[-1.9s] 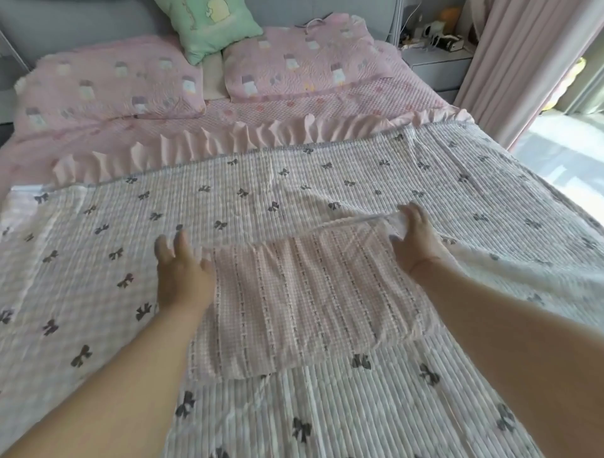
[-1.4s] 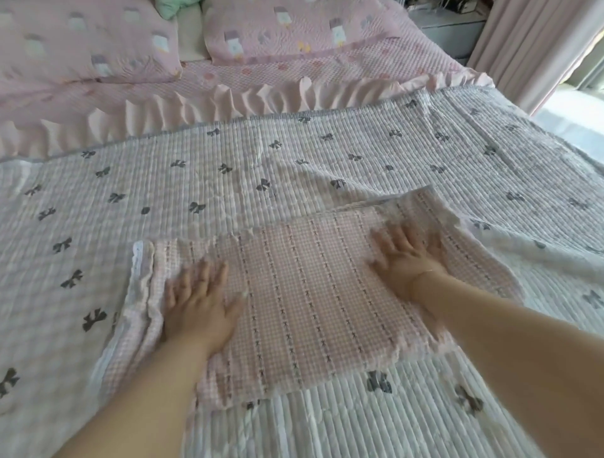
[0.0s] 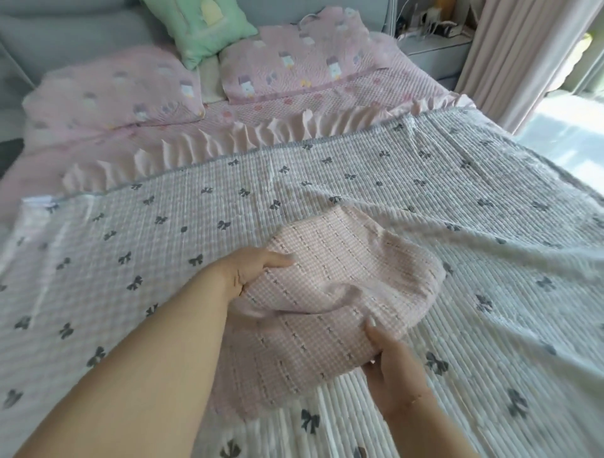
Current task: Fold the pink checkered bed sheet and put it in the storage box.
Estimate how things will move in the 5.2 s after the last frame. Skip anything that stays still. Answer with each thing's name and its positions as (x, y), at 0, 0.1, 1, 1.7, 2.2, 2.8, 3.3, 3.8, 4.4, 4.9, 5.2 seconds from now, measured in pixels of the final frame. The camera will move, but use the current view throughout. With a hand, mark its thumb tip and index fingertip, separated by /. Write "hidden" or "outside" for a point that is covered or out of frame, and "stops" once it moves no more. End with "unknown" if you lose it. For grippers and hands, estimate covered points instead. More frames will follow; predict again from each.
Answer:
pink checkered bed sheet: (326, 310) (306, 322) (280, 270) (326, 399) (322, 394) (318, 389) (330, 454) outside hidden hidden hidden
left hand: (301, 265)/(291, 268) (282, 252)/(283, 254) (211, 308)/(214, 314) (265, 418)/(264, 392) (300, 379)/(284, 341) (282, 360)/(249, 331) (234, 443)/outside outside unknown
right hand: (361, 326)/(357, 318) (387, 293)/(375, 287) (346, 254)/(352, 281) (379, 354)/(379, 353) (333, 359)/(345, 316) (339, 347)/(353, 308) (372, 444)/(403, 447) outside unknown

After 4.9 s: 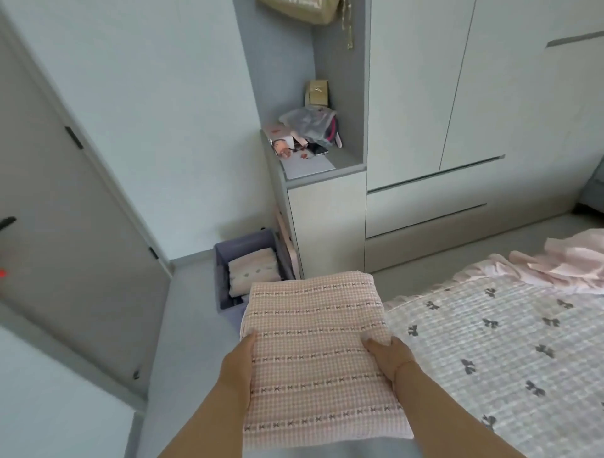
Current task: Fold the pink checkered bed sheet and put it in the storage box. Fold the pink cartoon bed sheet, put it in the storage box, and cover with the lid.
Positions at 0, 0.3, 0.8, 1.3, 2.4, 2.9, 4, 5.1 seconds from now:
pink checkered bed sheet: (318, 355) (287, 297) (255, 258) (247, 253) (257, 291) (253, 287) stops
left hand: (257, 330)/(264, 343) (235, 280)/(242, 296) (214, 247)/(220, 258) (217, 250)/(221, 254) (241, 283)/(234, 276) (250, 282)/(246, 279) (247, 261)/(241, 258) (252, 198)/(247, 189)
right hand: (358, 335)/(374, 340) (313, 274)/(325, 281) (273, 235)/(285, 244) (263, 237)/(271, 241) (265, 275)/(272, 264) (257, 282)/(263, 273) (250, 256)/(258, 255) (264, 183)/(275, 194)

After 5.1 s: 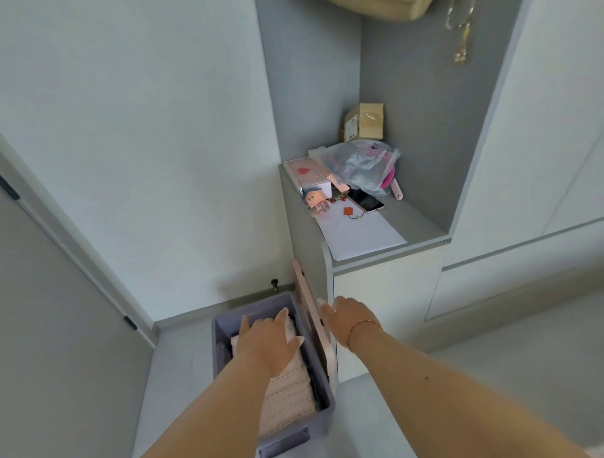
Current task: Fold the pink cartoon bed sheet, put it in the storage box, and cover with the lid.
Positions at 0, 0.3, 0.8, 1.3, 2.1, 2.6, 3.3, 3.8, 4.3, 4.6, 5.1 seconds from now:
left hand: (298, 332)/(286, 303) (367, 378)/(347, 335) (578, 448)/(532, 384) outside outside outside outside outside unknown
right hand: (320, 299)/(334, 310) (386, 334)/(401, 347) outside outside outside outside outside outside unknown

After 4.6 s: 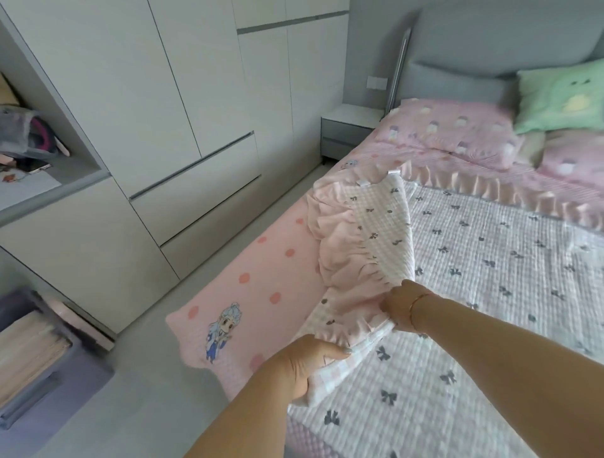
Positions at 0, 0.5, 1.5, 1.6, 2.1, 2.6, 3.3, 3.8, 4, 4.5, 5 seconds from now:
bow-patterned quilted sheet with pink ruffles: (477, 283) (585, 328) outside outside outside outside outside outside outside outside outside
left hand: (358, 355)/(348, 346) outside/(478, 431) outside outside outside unknown
right hand: (387, 320)/(385, 313) (516, 372)/(496, 372) outside outside outside outside unknown

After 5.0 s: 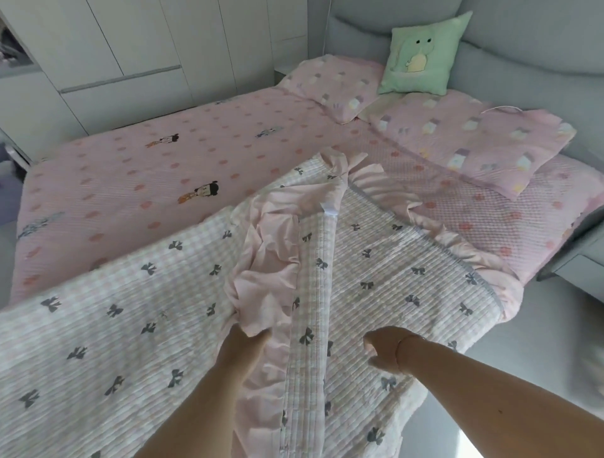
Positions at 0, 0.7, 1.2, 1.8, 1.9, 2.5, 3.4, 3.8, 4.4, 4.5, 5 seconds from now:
bow-patterned quilted sheet with pink ruffles: (274, 316) (276, 315) (276, 319) (278, 310) (272, 308) (274, 311) (267, 325) (267, 325) (276, 312) (277, 309) (276, 303)
left hand: (271, 325)/(244, 318) (299, 296)/(289, 293) (373, 286)/(360, 289) (444, 305)/(443, 293) (460, 310)/(460, 300) (445, 305)/(425, 300) (372, 301)/(352, 288) (309, 310)/(297, 293) (268, 232)/(266, 230) (253, 218)/(245, 203) (249, 208)/(245, 204)
right hand: (369, 353)/(365, 340) (376, 296)/(375, 295) (388, 245)/(390, 260) (421, 245)/(422, 267) (416, 255)/(436, 272) (494, 277)/(507, 279) (384, 281)/(373, 270) (359, 292)/(355, 274) (293, 254)/(285, 239) (291, 258)/(285, 242) (293, 252)/(283, 237)

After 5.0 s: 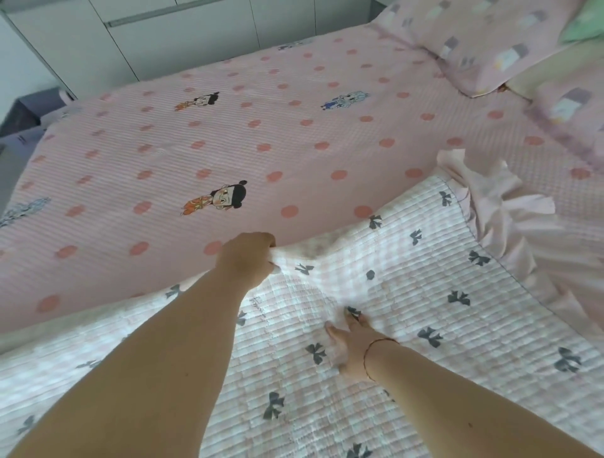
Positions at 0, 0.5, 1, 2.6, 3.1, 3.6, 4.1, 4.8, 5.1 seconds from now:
bow-patterned quilted sheet with pink ruffles: (307, 354) (311, 348) (305, 344) (333, 326) (333, 323) (335, 321) (338, 323) (337, 319) (340, 318)
left hand: (273, 262)/(268, 254) (287, 308)/(276, 269) (235, 236)/(242, 235) (317, 287)/(280, 235) (316, 287)/(279, 236) (317, 287)/(281, 236) stops
right hand: (338, 365)/(325, 319) (339, 287)/(340, 250) (332, 292)/(340, 251) (378, 193)/(377, 184) unknown

